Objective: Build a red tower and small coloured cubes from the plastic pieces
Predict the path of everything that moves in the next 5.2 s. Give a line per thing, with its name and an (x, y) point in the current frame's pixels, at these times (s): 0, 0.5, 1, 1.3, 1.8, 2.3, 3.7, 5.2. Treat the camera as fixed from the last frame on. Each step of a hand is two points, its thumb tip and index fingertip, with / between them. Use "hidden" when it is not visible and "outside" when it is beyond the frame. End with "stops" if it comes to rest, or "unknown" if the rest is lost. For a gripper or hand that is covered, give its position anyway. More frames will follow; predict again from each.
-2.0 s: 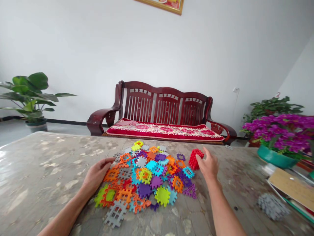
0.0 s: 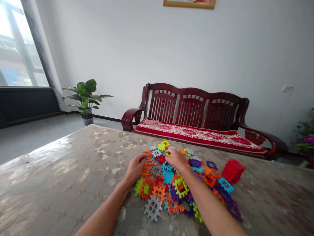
red square plastic piece: (160, 159) (159, 159) (159, 159) (160, 159) (158, 160) (185, 160) (196, 171) hidden
right hand: (167, 158)/(166, 154) (161, 161)/(164, 158) (163, 163)/(162, 159) (162, 165)/(163, 162) (162, 164)/(158, 158) (192, 160)/(187, 157) (196, 174)/(196, 166) (209, 162)/(207, 157)

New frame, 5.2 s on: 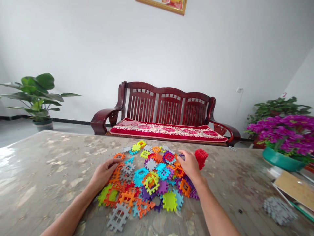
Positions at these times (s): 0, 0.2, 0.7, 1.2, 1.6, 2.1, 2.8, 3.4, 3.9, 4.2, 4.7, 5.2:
red square plastic frame: (169, 157) (169, 157) (166, 156) (165, 155) (164, 154) (161, 150) (175, 161) (201, 149) (199, 153) (201, 153) hidden hidden
right hand: (180, 156)/(178, 152) (170, 157)/(170, 151) (169, 160)/(167, 151) (169, 155)/(166, 152) (165, 156)/(161, 149) (164, 151)/(162, 148) (175, 164)/(176, 155) (199, 151)/(203, 145) (194, 152)/(195, 147) (161, 158)/(158, 151) (156, 154)/(153, 154) (156, 156)/(152, 155)

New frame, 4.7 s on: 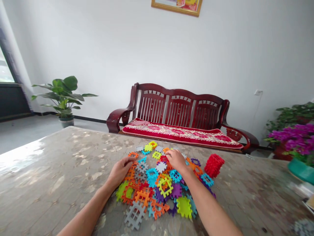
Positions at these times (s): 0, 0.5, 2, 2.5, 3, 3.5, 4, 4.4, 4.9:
red square plastic piece: (164, 160) (164, 159) (177, 162) (177, 162) (203, 154) (220, 158) (219, 158) hidden hidden
left hand: (133, 163)/(136, 160) (133, 163)/(136, 160) (133, 163)/(136, 160) (134, 163)/(136, 160) (135, 162)/(136, 160) (136, 162)/(136, 160) (140, 164)/(141, 159) (165, 174)/(169, 163) (153, 157)/(154, 155)
right hand: (168, 156)/(166, 156) (168, 158)/(164, 156) (180, 168)/(172, 158) (181, 168)/(173, 155) (202, 158)/(199, 149) (218, 157)/(221, 151) (181, 173)/(180, 159) (175, 177)/(174, 161) (182, 170)/(178, 157)

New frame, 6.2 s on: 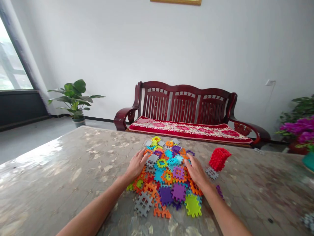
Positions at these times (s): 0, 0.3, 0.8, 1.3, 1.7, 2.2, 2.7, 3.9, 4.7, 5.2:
red square plastic frame: hidden hidden (153, 181) (150, 180) (169, 167) (185, 169) (183, 170) (182, 170) (223, 151) (222, 151)
left hand: (146, 154)/(146, 149) (145, 152)/(147, 149) (141, 155)/(142, 150) (140, 156)/(143, 152) (140, 157)/(143, 154) stops
right hand: (186, 161)/(185, 155) (163, 195)/(162, 168) (169, 176)/(163, 170) (154, 180)/(144, 177) (176, 167)/(167, 167) (185, 171)/(182, 162) (183, 175)/(180, 164) (181, 172)/(180, 164) (222, 151)/(233, 147) (219, 152)/(233, 149)

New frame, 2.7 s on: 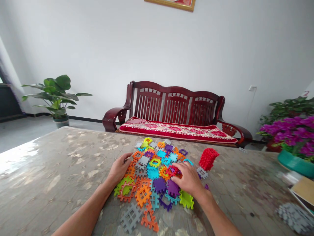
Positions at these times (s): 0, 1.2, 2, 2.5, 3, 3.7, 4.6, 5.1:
red square plastic frame: (174, 172) (173, 171) (212, 152) (212, 151) (211, 151) (211, 151) hidden hidden
left hand: (132, 159)/(134, 155) (132, 159)/(134, 156) (133, 159)/(134, 156) (133, 159)/(135, 156) (132, 159)/(135, 156) (138, 163)/(141, 161) (134, 157)/(140, 156) (134, 158)/(137, 156)
right hand: (174, 177)/(171, 165) (172, 174)/(172, 165) (211, 152)/(221, 147) (208, 152)/(221, 149) (203, 157)/(201, 152) (169, 173)/(165, 167) (180, 167)/(178, 162) (189, 163)/(187, 160)

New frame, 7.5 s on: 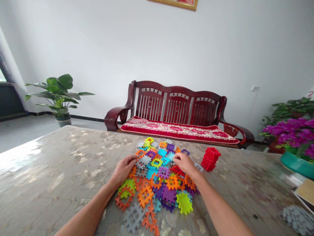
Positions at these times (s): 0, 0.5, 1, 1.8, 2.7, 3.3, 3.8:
stack of red plastic pieces: (210, 159) (210, 159) (210, 159) (210, 159) (210, 159) (211, 158) (213, 154)
red plastic piece: (177, 170) (176, 167) (184, 162) (191, 159) (214, 151) hidden hidden
right hand: (175, 161)/(172, 163) (176, 171)/(176, 168) (183, 160)/(181, 155) (193, 160)/(192, 153) unknown

